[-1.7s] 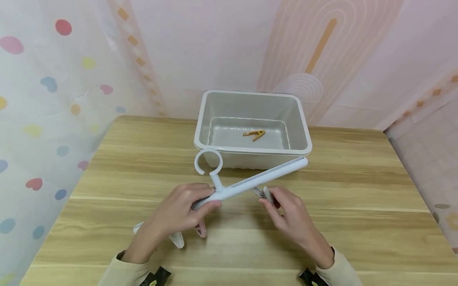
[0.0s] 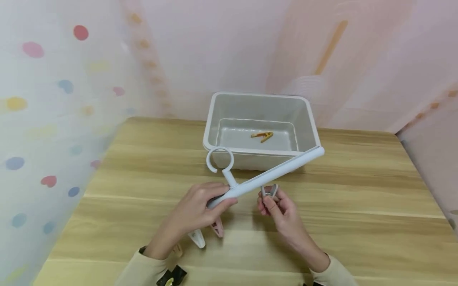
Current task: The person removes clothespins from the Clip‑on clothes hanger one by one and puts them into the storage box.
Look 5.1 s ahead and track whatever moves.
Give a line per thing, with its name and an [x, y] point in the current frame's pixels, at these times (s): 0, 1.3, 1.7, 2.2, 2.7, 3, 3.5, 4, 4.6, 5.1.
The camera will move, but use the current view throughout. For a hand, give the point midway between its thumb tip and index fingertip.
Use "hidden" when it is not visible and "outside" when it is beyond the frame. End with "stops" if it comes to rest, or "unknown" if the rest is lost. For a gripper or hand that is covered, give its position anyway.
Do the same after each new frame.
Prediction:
pale blue clip hanger: [236, 191] [234, 193] [236, 189] [235, 190] [239, 200] [239, 198] [238, 195] [234, 196] [237, 195] [231, 190]
gray clothespin: [270, 194] [275, 189] [271, 192] [272, 195] [278, 208] [278, 203] [280, 196] [282, 197] [287, 194] [306, 191]
right hand: [250, 197] [263, 195] [255, 197] [259, 201] [267, 210] [264, 207] [263, 196] [269, 195] [270, 193] [288, 192]

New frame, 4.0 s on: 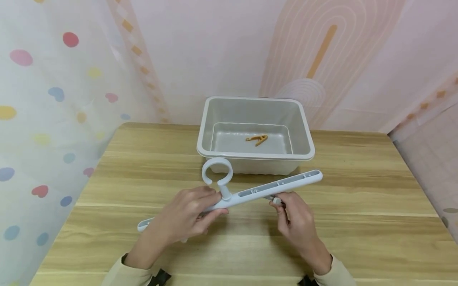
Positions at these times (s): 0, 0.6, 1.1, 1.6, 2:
gray clothespin: [276, 200] [280, 197] [299, 194] [309, 154] hidden
white clothespin: hidden [189, 243] [186, 241] [180, 247] hidden
right hand: [263, 198] [264, 196] [282, 195] [298, 152] unknown

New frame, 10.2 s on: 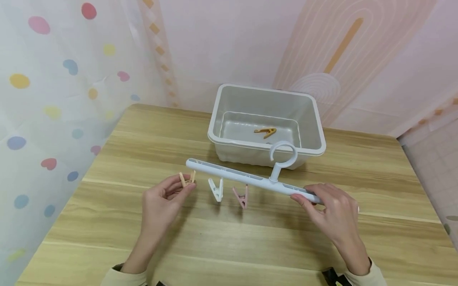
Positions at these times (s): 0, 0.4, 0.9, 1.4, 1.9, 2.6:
peach clothespin: [188, 181] [190, 184] [186, 184] [181, 177] [190, 154] hidden
left hand: [183, 182] [187, 184] [183, 187] [178, 179] [183, 159] unknown

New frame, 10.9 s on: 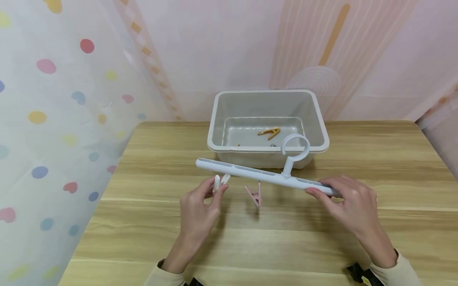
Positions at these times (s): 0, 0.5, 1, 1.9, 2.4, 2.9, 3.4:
white clothespin: [220, 183] [220, 181] [216, 185] [231, 168] [229, 141] [233, 128] hidden
left hand: [214, 184] [213, 184] [209, 185] [219, 169] [220, 144] [224, 131] unknown

